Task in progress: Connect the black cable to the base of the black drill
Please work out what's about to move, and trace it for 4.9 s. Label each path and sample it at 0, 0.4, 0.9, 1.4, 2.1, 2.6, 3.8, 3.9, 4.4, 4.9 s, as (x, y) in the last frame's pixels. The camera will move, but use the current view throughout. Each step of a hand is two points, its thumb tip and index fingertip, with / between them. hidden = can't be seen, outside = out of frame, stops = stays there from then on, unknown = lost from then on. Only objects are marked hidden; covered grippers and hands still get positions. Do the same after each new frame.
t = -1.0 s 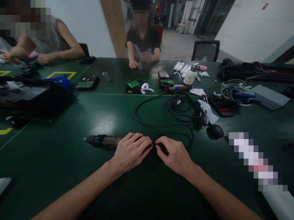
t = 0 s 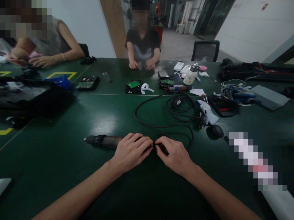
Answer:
black electric drill: (114, 142) (114, 143) (114, 143) (114, 142) (114, 141) (114, 142) (114, 142) (114, 142) (114, 142) (85, 137)
black power cable: (164, 127) (164, 127) (164, 127) (164, 127) (164, 127) (164, 127) (164, 127) (164, 127) (164, 127) (152, 122)
left hand: (151, 148)/(152, 142) (150, 147)/(152, 142) (150, 147)/(151, 144) (152, 147)/(150, 145) (150, 149)/(154, 143) (150, 147)/(152, 142) (151, 147)/(151, 142) (150, 149)/(154, 142) (151, 147)/(153, 142) (123, 132)/(126, 127)
right hand: (158, 147)/(156, 145) (158, 147)/(156, 145) (158, 147)/(156, 145) (157, 148)/(155, 147) (157, 147)/(155, 146) (157, 147)/(155, 146) (157, 147)/(155, 146) (157, 147)/(155, 146) (157, 147)/(154, 146) (164, 144)/(163, 130)

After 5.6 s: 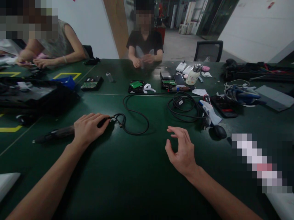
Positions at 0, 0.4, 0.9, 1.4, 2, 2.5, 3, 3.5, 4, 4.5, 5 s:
black electric drill: (71, 130) (105, 130) (120, 137) (112, 131) (119, 139) (119, 141) (116, 141) (116, 140) stops
black power cable: (141, 114) (156, 116) (165, 124) stops
left hand: (109, 120)/(109, 117) (138, 136)/(140, 133) (150, 150)/(153, 144) (143, 134)/(146, 128) (152, 147)/(155, 139) (153, 147)/(156, 141) (150, 147)/(154, 141) stops
right hand: (169, 140)/(168, 126) (165, 143)/(160, 132) (166, 150)/(159, 145) (161, 143)/(158, 142) (161, 144)/(158, 142) (163, 145)/(161, 145) (159, 147)/(155, 144) stops

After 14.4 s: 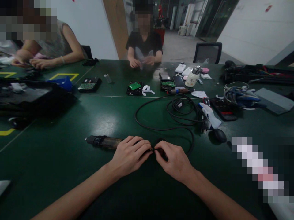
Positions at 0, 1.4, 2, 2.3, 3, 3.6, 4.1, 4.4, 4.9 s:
left hand: (149, 151)/(152, 146) (148, 153)/(156, 149) (148, 154)/(159, 147) (149, 154)/(159, 147) (149, 154)/(159, 147) (150, 154)/(159, 145) stops

